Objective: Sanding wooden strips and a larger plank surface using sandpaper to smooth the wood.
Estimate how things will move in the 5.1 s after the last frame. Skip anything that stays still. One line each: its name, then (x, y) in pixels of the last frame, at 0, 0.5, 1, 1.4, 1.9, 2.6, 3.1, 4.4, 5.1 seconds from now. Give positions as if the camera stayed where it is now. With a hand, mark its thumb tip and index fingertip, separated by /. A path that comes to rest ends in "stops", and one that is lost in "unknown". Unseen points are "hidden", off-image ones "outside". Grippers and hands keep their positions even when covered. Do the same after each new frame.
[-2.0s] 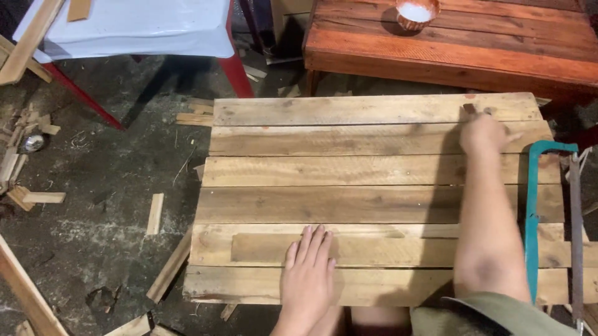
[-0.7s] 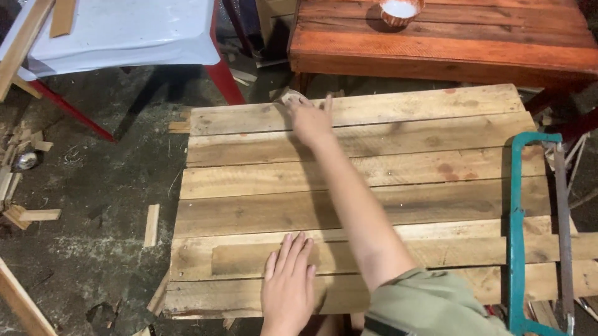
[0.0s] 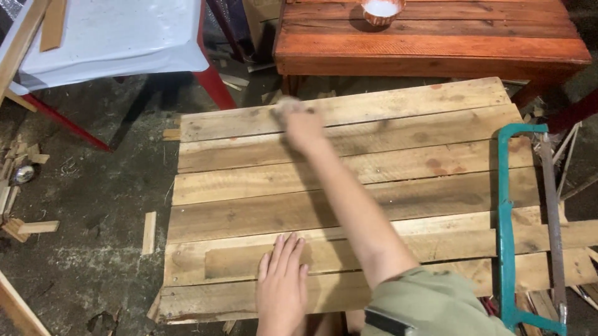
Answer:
small piece of sandpaper: (287, 108) (445, 88) (453, 94) (427, 98) (458, 83) (448, 110) (453, 96) (335, 153) (371, 152)
left hand: (303, 264)/(299, 240) (301, 260)/(296, 236) (301, 267)/(298, 239) (304, 261)/(300, 237) (301, 260)/(297, 238) (298, 263)/(294, 245) (298, 267)/(292, 241) (308, 272)/(301, 245) (312, 272)/(303, 246)
right hand: (293, 105)/(280, 112) (432, 95)/(436, 86) (447, 105)/(447, 107) (440, 110)/(436, 109) (464, 98)/(449, 93) (459, 117)/(450, 107) (460, 115)/(450, 114) (354, 160)/(342, 152) (379, 154)/(360, 167)

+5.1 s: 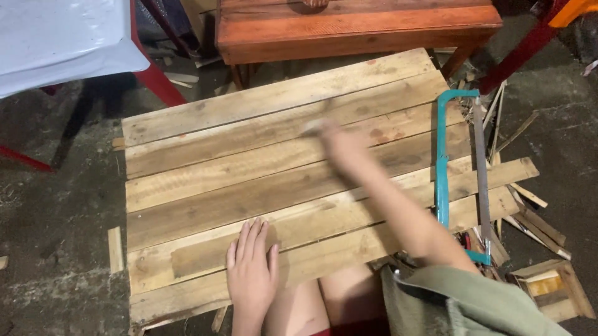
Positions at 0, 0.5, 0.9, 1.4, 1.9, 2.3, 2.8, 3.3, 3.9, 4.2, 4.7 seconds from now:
small piece of sandpaper: (316, 128) (315, 160) (323, 149) (360, 124) (394, 154) (364, 195) (402, 185) (348, 208) (400, 177) (272, 245) (284, 239)
long thin wooden strip: (353, 217) (353, 217) (353, 217) (353, 217) (353, 217) (353, 217) (353, 217) (356, 221) (371, 227) (368, 232) (368, 233)
left hand: (277, 250)/(265, 226) (278, 252)/(267, 229) (275, 251)/(262, 229) (276, 253)/(262, 232) (277, 256)/(264, 234) (280, 258)/(267, 236) (283, 258)/(268, 235) (298, 268)/(274, 242) (297, 275)/(282, 257) (296, 278)/(282, 262) (299, 276)/(281, 262)
right hand: (323, 127)/(309, 144) (326, 169)/(318, 162) (333, 153)/(348, 148) (377, 128)/(373, 132) (395, 164)/(389, 162) (377, 211)/(361, 201) (400, 204)/(387, 193) (362, 223)/(349, 207) (409, 193)/(406, 181) (283, 251)/(282, 247) (303, 245)/(288, 231)

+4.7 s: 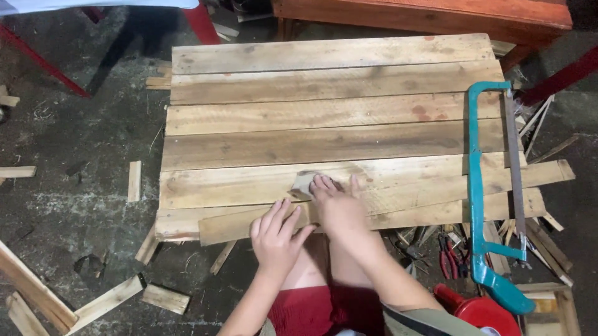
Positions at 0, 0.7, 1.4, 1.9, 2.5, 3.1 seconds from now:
small piece of sandpaper: (307, 184) (348, 167) (349, 182) (346, 182) (396, 160) (383, 155)
right hand: (326, 193)/(313, 178) (359, 182)/(358, 165) (357, 197)/(353, 178) (352, 196)/(348, 179) (403, 178)/(397, 162) (385, 171)/(367, 156)

